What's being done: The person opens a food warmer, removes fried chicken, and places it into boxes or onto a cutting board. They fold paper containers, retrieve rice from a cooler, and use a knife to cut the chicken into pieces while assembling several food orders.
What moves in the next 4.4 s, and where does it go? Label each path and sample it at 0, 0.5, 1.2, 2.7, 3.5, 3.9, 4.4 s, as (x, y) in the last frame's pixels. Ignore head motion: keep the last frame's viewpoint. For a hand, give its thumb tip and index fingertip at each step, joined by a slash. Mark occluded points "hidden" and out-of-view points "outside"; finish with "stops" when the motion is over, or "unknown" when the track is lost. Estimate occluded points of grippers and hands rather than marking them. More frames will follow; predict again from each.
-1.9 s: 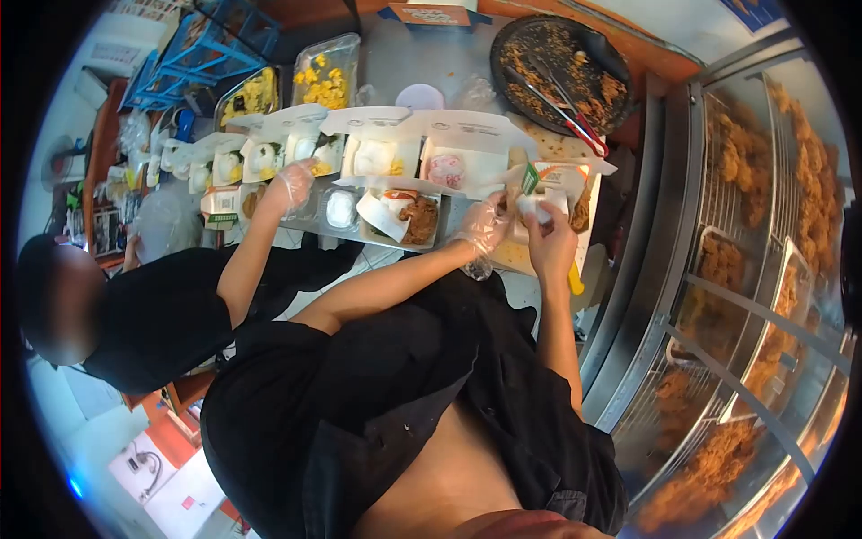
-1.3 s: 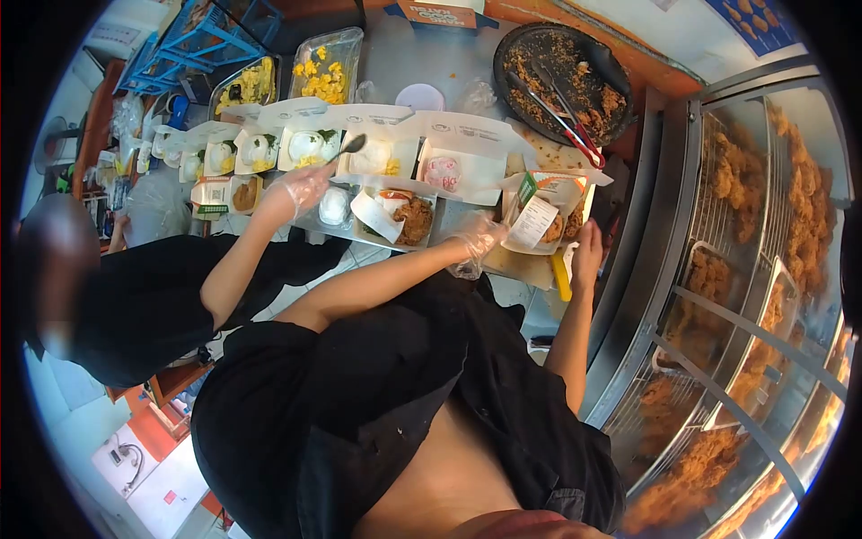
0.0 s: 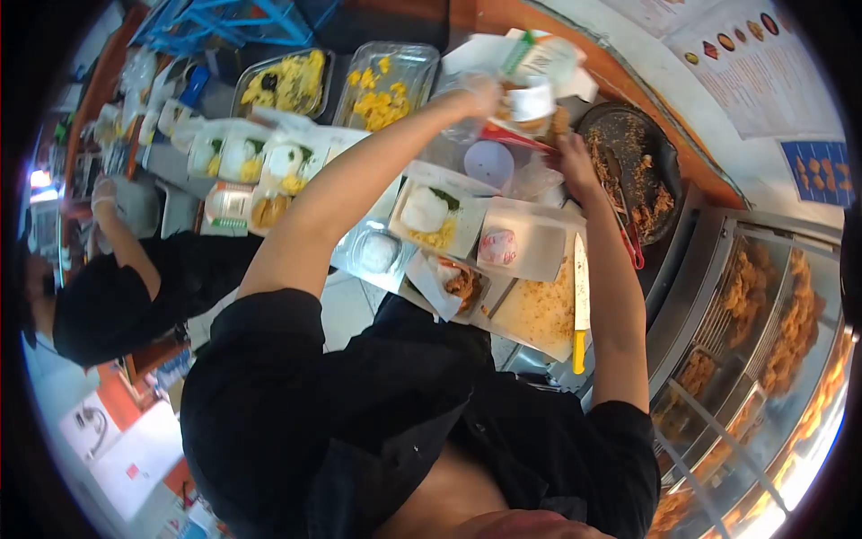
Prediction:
orange and green printed takeout box: (529, 100) (500, 104) stops
white paper order slip: (531, 102) (496, 106) stops
yellow-handled knife: (580, 299) (580, 299) (580, 299) (579, 290) (567, 285) (563, 290) (558, 299)
sliding glass warmer door: (714, 478) (714, 478) (653, 537) (719, 391) stops
left hand: (497, 116)/(484, 105) (464, 71)/(440, 73) outside (537, 319)/(551, 308) (550, 315)/(543, 308) (552, 314)/(545, 307) (545, 320)/(538, 315)
right hand: (560, 136)/(558, 136) (709, 348)/(727, 356) (642, 512)/(654, 529) (575, 345)/(586, 328) (560, 334)/(566, 332) (551, 346)/(561, 334) (548, 346)/(554, 347)

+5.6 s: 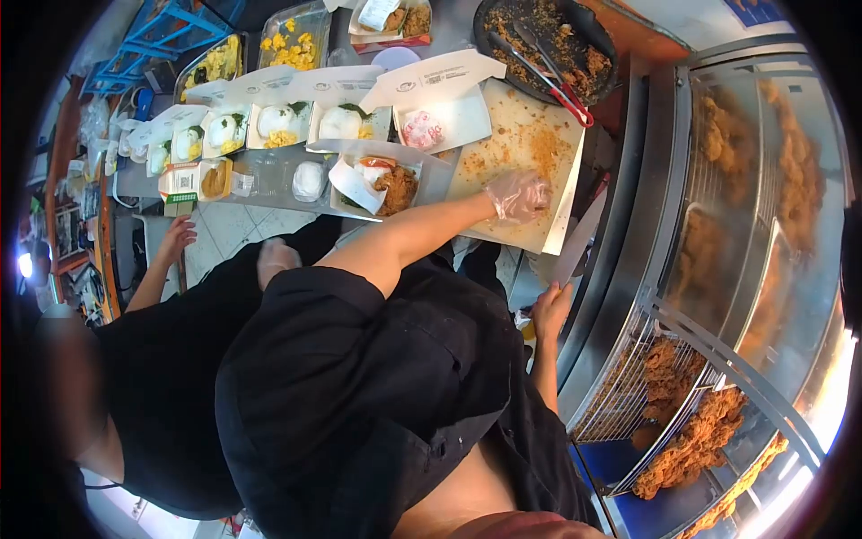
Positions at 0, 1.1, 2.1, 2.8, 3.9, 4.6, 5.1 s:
yellow-handled knife: (574, 249) (572, 338) (568, 253) (536, 170) (520, 155) (576, 220) (569, 247)
fried chicken piece: (525, 197) hidden (454, 110) stops
fried chicken piece: hidden hidden (530, 192) (513, 189) (514, 186) (523, 194) (529, 169)
left hand: (539, 210)/(542, 201) (727, 516)/(739, 496) (528, 201)/(521, 178) (492, 198)/(498, 177) (494, 193)/(499, 176) (537, 215)/(554, 185) (539, 171)/(534, 170)
right hand: (554, 282)/(552, 289) (551, 362)/(555, 357) (561, 286)/(565, 288) (535, 216)/(542, 216) (517, 198)/(521, 205) (561, 257)/(560, 257) (555, 272)/(551, 274)

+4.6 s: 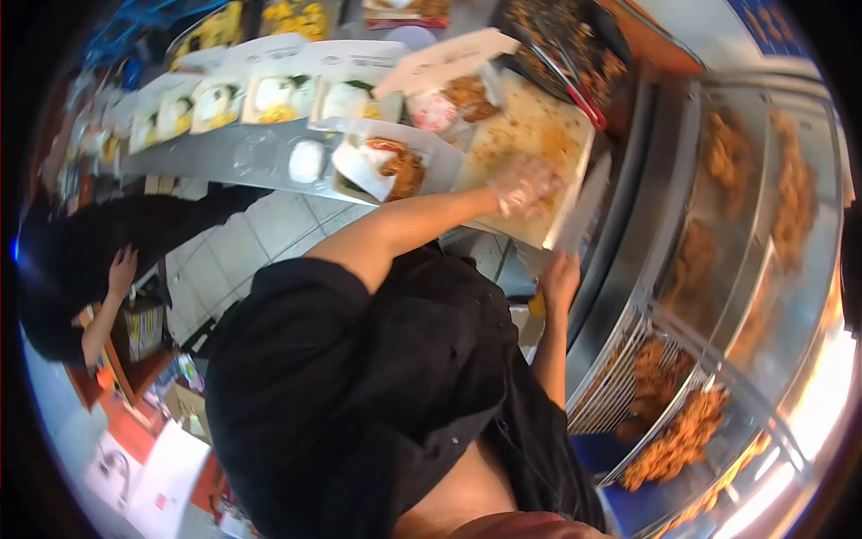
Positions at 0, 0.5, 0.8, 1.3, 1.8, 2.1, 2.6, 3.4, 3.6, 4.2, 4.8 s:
yellow-handled knife: (579, 218) (572, 245) (572, 225) (578, 233) (585, 238) (582, 241) (583, 284) (563, 366) (560, 369) (558, 372) (556, 376)
fried chicken piece: (531, 189) (540, 165) (482, 87) (301, 92) stops
left hand: (545, 211)/(565, 183) (552, 168)/(546, 167) (488, 62)/(508, 74) (281, 58)/(272, 70) (494, 208)/(499, 200) (420, 124)/(425, 116) (350, 2)/outside (687, 524)/(703, 502) (682, 522)/(697, 505) (677, 529)/(685, 520) (722, 509)/(729, 500)
right hand: (562, 253)/(561, 253) (557, 269)/(552, 270) (562, 250)/(557, 251) (564, 257)/(559, 259) (570, 259)/(567, 265) (567, 261)/(566, 262) (555, 308)/(564, 306) (536, 388)/(540, 378) (535, 389)/(542, 379) (538, 391)/(543, 381) (532, 397)/(539, 385)

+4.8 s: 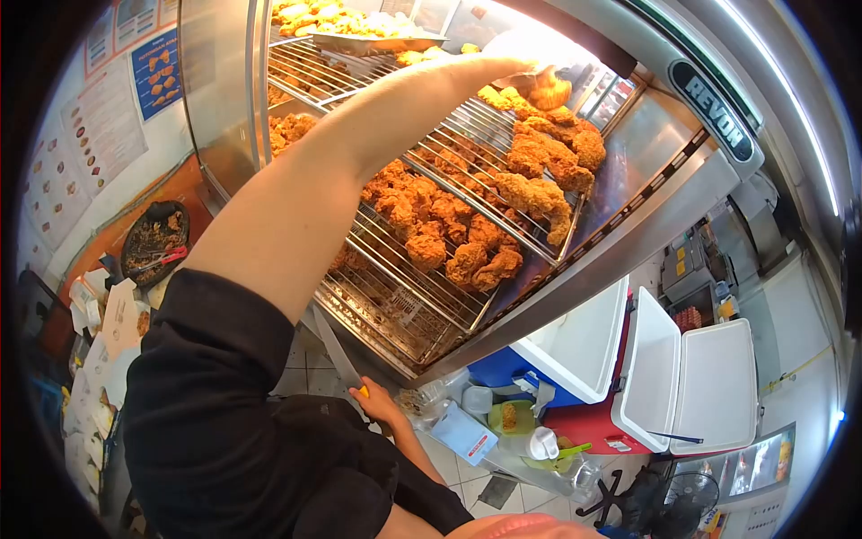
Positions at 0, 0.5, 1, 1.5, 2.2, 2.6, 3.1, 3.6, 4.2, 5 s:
yellow-handled knife: (341, 357) (338, 355) (301, 331) (192, 296) (179, 296) (182, 304) (182, 305) (180, 306) (222, 282) (218, 280)
fried chicken piece: hidden (545, 121) (235, 185) (188, 316) (196, 322) (191, 321) (189, 323) (187, 316) (194, 312) (167, 301)
fried chicken piece: (547, 90) (401, 148) (236, 257) (203, 347) (217, 355) (215, 351) (215, 349) (190, 343) stops
left hand: (559, 81)/(552, 77) (551, 110)/(548, 102) (219, 208)/(226, 180) (188, 324)/(183, 315) (194, 333)/(194, 329) (190, 329)/(192, 327) (191, 329)/(193, 331) (169, 339)/(172, 341) (198, 318)/(187, 293) (153, 288)/(156, 285)
right hand: (349, 390)/(359, 379) (346, 385)/(359, 372) (328, 369)/(339, 373) (210, 309)/(217, 307) (194, 307)/(202, 306) (193, 320)/(200, 317) (200, 321)/(208, 320) (193, 322)/(200, 322) (231, 301)/(238, 302) (225, 296)/(230, 301)

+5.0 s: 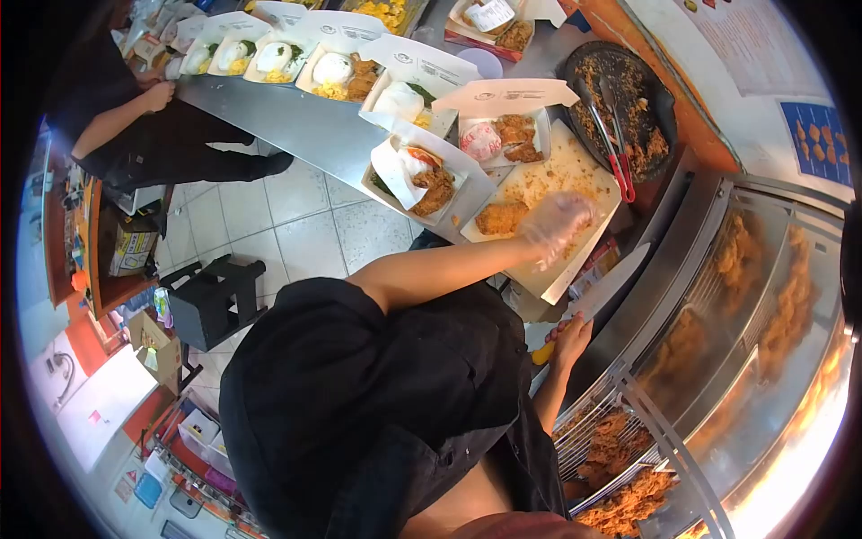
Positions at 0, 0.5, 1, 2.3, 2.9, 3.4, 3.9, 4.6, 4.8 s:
yellow-handled knife: (599, 294) (599, 273) (582, 264) (555, 227) (549, 222) (565, 314) (555, 319) (518, 335) (497, 362)
fried chicken piece: (571, 222) (398, 89) (439, 119) stops
fried chicken piece: (501, 218) (501, 218) (501, 218) (532, 236) (523, 236) (556, 237) (329, 81) hidden hidden
left hand: (591, 213)/(595, 217) (417, 54)/(420, 71) (518, 215)/(511, 201) (517, 236)/(519, 228) (525, 244)/(534, 217) (558, 258)/(565, 245) (326, 66)/(338, 63) (418, 28)/outside (642, 529)/(666, 536)
right hand: (581, 312)/(575, 315) (582, 294)/(575, 298) (565, 293)/(562, 300) (539, 267)/(545, 270) (536, 260)/(537, 263) (547, 334)/(540, 334) (542, 328)/(533, 334) (486, 354)/(482, 356) (469, 382)/(473, 381)

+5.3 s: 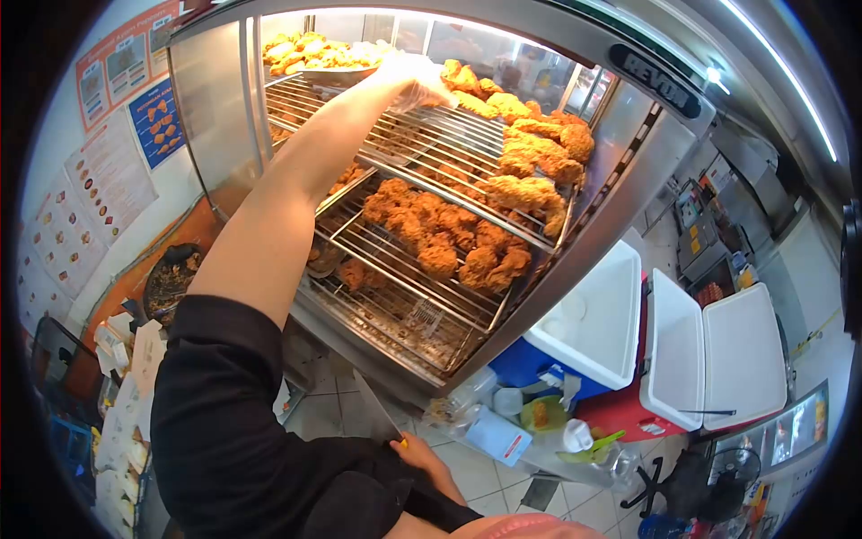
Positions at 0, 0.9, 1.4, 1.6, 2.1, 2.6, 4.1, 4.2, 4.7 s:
yellow-handled knife: (380, 411) (317, 382) (262, 345) (241, 335) (226, 335) (211, 331) (201, 333) (200, 335) (194, 341)
fried chicken piece: (465, 101) (196, 332) (190, 346) (196, 345) (193, 342) (190, 340) (195, 348) stops
fried chicken piece: hidden (191, 342) (175, 353) stops
left hand: (446, 87)/(442, 64) (205, 344)/(193, 326) (195, 344)/(191, 339) (207, 352)/(198, 341) (219, 352)/(195, 333) (211, 348)/(195, 341) (206, 353)/(190, 351) stops
right hand: (389, 443)/(397, 436) (338, 405)/(345, 404) (275, 362)/(283, 363) (256, 351)/(263, 354) (242, 350)/(250, 353) (225, 340)/(235, 339) (215, 338)/(224, 337) (214, 339)/(223, 337) (205, 347)/(216, 347)

